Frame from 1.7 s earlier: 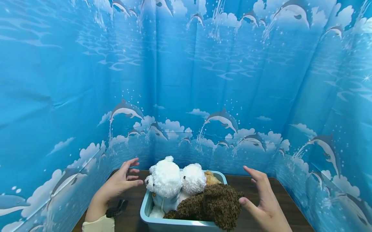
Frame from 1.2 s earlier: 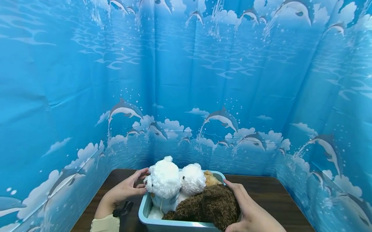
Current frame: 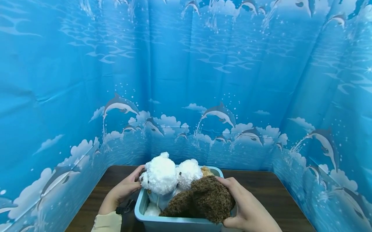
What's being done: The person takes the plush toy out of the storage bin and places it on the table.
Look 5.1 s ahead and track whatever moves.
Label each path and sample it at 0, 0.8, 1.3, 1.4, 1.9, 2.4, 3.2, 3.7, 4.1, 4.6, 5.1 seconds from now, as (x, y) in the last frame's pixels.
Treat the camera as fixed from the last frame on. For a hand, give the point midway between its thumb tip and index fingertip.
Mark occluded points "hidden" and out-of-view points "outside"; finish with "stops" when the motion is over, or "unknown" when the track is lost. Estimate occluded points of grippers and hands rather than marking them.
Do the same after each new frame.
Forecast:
dark brown teddy bear: (201, 200) (250, 184) (292, 171) (292, 168) (298, 147) (285, 149) (276, 174) (277, 175) (280, 177) (283, 178) (285, 178)

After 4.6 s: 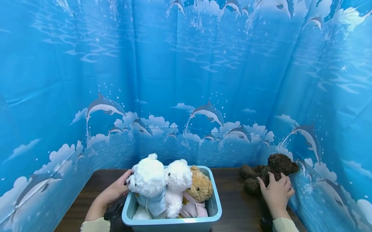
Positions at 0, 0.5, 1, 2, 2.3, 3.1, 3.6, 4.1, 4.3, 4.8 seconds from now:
white teddy bear in blue shirt: (148, 186) (148, 186) (148, 186) (148, 186) (148, 186) (148, 186) (148, 187) (148, 186) (147, 184) (150, 177)
right hand: (260, 177) (249, 184) (249, 185) (194, 148) (168, 144) (142, 165) (139, 182) (142, 182) (142, 179) (145, 169)

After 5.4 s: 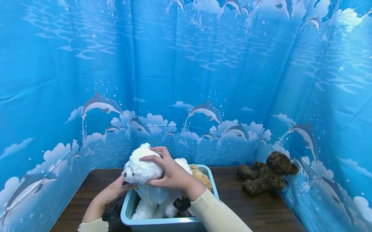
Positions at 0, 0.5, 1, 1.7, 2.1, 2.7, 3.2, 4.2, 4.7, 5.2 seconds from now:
white teddy bear in blue shirt: (146, 179) (146, 178) (151, 172) (167, 160) (191, 159) (249, 157) (273, 166) (283, 193) (282, 196) (282, 200)
right hand: (139, 171) (142, 173) (148, 168) (170, 162) (206, 160) (273, 158) (298, 163) (303, 184) (299, 186) (303, 189)

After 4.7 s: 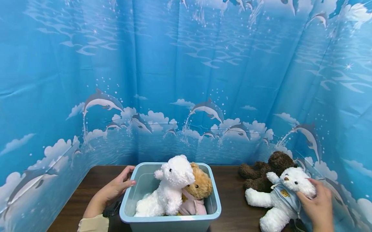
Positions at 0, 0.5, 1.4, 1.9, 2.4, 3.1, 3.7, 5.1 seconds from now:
white plush lamb: (168, 189) (168, 189) (168, 189) (168, 189) (168, 189) (168, 189) (159, 187) (150, 166)
right hand: (302, 187) (306, 190) (333, 188) (267, 162) (198, 155) (169, 156) (162, 170) (168, 157)

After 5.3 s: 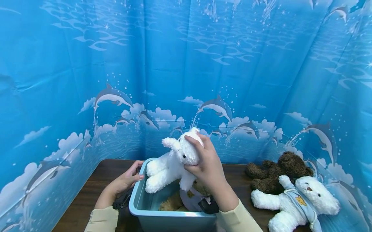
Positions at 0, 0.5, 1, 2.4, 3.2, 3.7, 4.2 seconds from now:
white plush lamb: (176, 162) (206, 144) (241, 141) (248, 166) (244, 173) stops
right hand: (181, 151) (221, 138) (259, 138) (258, 159) (256, 166) (260, 168) (259, 168)

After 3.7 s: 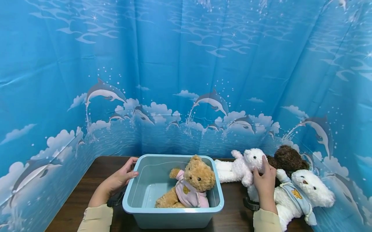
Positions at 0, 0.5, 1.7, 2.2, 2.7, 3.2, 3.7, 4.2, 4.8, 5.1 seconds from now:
tan teddy bear in pink shirt: (189, 186) (189, 186) (189, 186) (189, 186) (188, 188) (187, 188) (186, 188) (185, 177) (202, 161) (229, 158)
right hand: (257, 163) (255, 163) (256, 144) (200, 139) (189, 168) (191, 174) (188, 174) (183, 161) (216, 143) (258, 149)

